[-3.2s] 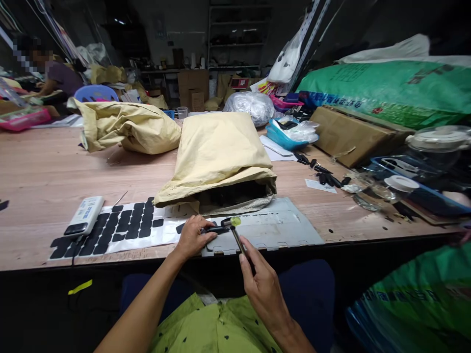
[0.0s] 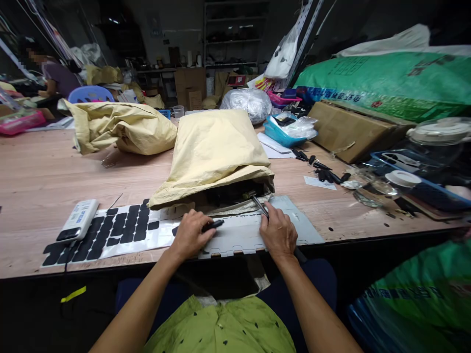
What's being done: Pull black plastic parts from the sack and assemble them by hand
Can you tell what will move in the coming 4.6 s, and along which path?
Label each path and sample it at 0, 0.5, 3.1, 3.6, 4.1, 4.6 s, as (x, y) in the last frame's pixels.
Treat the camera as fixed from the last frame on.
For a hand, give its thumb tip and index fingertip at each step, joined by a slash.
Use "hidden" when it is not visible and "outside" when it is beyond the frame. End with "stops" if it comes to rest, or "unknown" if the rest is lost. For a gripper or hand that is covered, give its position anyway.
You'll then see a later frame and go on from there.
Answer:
small hammer with yellow-green tip: (264, 211) (237, 242) (264, 216) (262, 215) (232, 247) (231, 243)
left hand: (212, 225)/(212, 221) (214, 235)/(215, 229) (206, 201)/(203, 200) (213, 233)/(214, 226) stops
right hand: (265, 215)/(265, 202) (239, 249)/(235, 229) (268, 222)/(265, 210) (267, 222)/(264, 209) (232, 253)/(227, 234) (232, 252)/(225, 231)

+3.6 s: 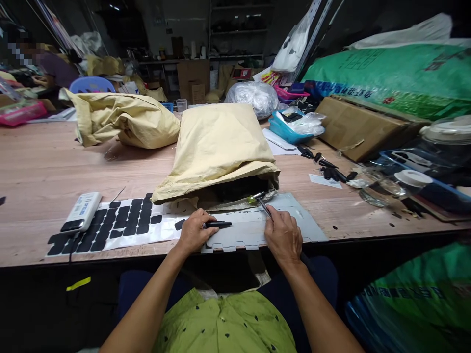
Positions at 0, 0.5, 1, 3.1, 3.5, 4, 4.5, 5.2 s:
small hammer with yellow-green tip: (266, 212) (235, 243) (234, 239) (263, 218) (264, 218) (234, 238) (236, 238) (262, 214)
left hand: (216, 229)/(217, 222) (217, 230)/(218, 223) (217, 230)/(219, 224) (219, 199)/(217, 197) (216, 228)/(217, 223) stops
right hand: (271, 219)/(268, 206) (236, 249)/(231, 230) (236, 248)/(229, 227) (266, 224)/(264, 212) (267, 223)/(265, 211) (234, 243)/(229, 223) (235, 246)/(230, 225) (265, 219)/(261, 208)

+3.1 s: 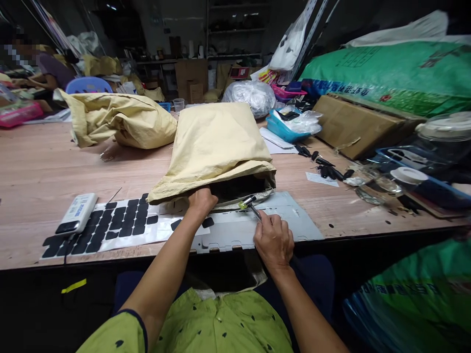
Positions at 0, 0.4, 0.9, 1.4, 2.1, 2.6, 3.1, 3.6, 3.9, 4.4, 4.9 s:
small hammer with yellow-green tip: (258, 216) (259, 216) (229, 237) (231, 236) (257, 212) (254, 214) (254, 213) (254, 213) (252, 216) (233, 234) (233, 233)
left hand: (215, 197)/(212, 196) (212, 227)/(213, 221) stops
right hand: (262, 222)/(260, 210) (262, 221)/(260, 209) (229, 241)/(224, 222) (230, 244)/(225, 223) (261, 217)/(256, 206) (256, 216)/(255, 208) (256, 216)/(255, 208) (257, 215)/(256, 209) (253, 216)/(254, 208) (233, 236)/(229, 218) (233, 237)/(228, 218)

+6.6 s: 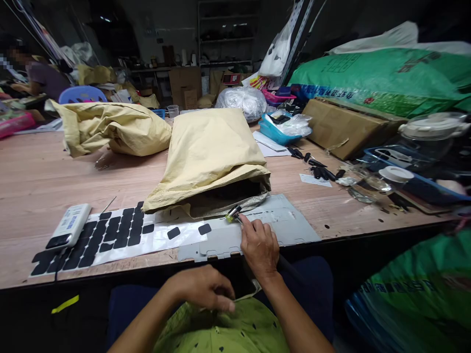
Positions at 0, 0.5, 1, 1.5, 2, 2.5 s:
small hammer with yellow-green tip: (244, 224) (244, 223) (244, 224) (243, 224) (236, 243) (220, 247)
right hand: (245, 226)/(242, 214) (247, 225)/(242, 214) (246, 226)/(243, 214) (246, 226)/(242, 215) (233, 244)/(229, 225) (223, 248)/(215, 229)

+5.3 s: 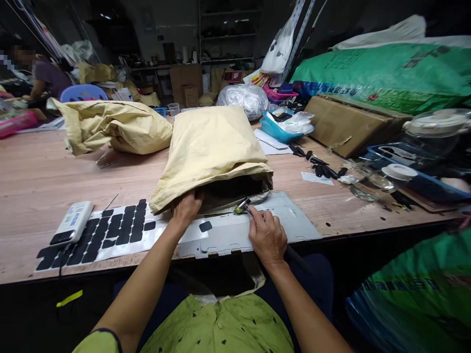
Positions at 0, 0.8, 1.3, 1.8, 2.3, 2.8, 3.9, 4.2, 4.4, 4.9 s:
small hammer with yellow-green tip: (251, 215) (241, 232) (230, 243) (227, 244) (249, 226) (256, 213) (257, 214) (257, 214) (257, 214) (242, 236)
black plastic part: hidden (214, 233) (211, 231) (211, 230) (214, 231) (230, 281) hidden hidden hidden hidden
right hand: (255, 218)/(250, 207) (240, 233)/(238, 216) (229, 244)/(223, 230) (229, 247)/(219, 230) (249, 229)/(243, 214) (260, 218)/(254, 206) (260, 218)/(255, 206) (260, 218)/(255, 206) (261, 218)/(255, 206) (242, 235)/(239, 221)

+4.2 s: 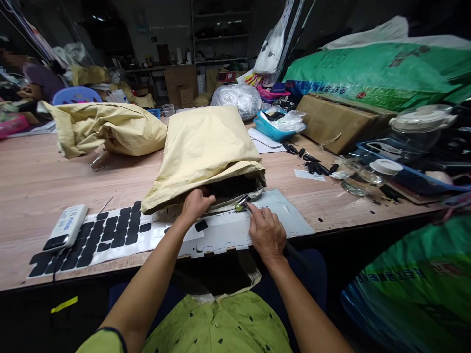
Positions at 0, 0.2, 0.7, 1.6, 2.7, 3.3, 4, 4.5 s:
small hammer with yellow-green tip: (252, 212) (251, 211) (236, 234) (227, 241) (246, 216) (245, 215) (246, 215) (238, 229)
right hand: (255, 216)/(249, 204) (255, 215)/(249, 204) (236, 233)/(234, 220) (229, 243)/(220, 227) (249, 219)/(242, 208) (249, 218)/(242, 207) (250, 219)/(243, 208) (238, 229)/(232, 218)

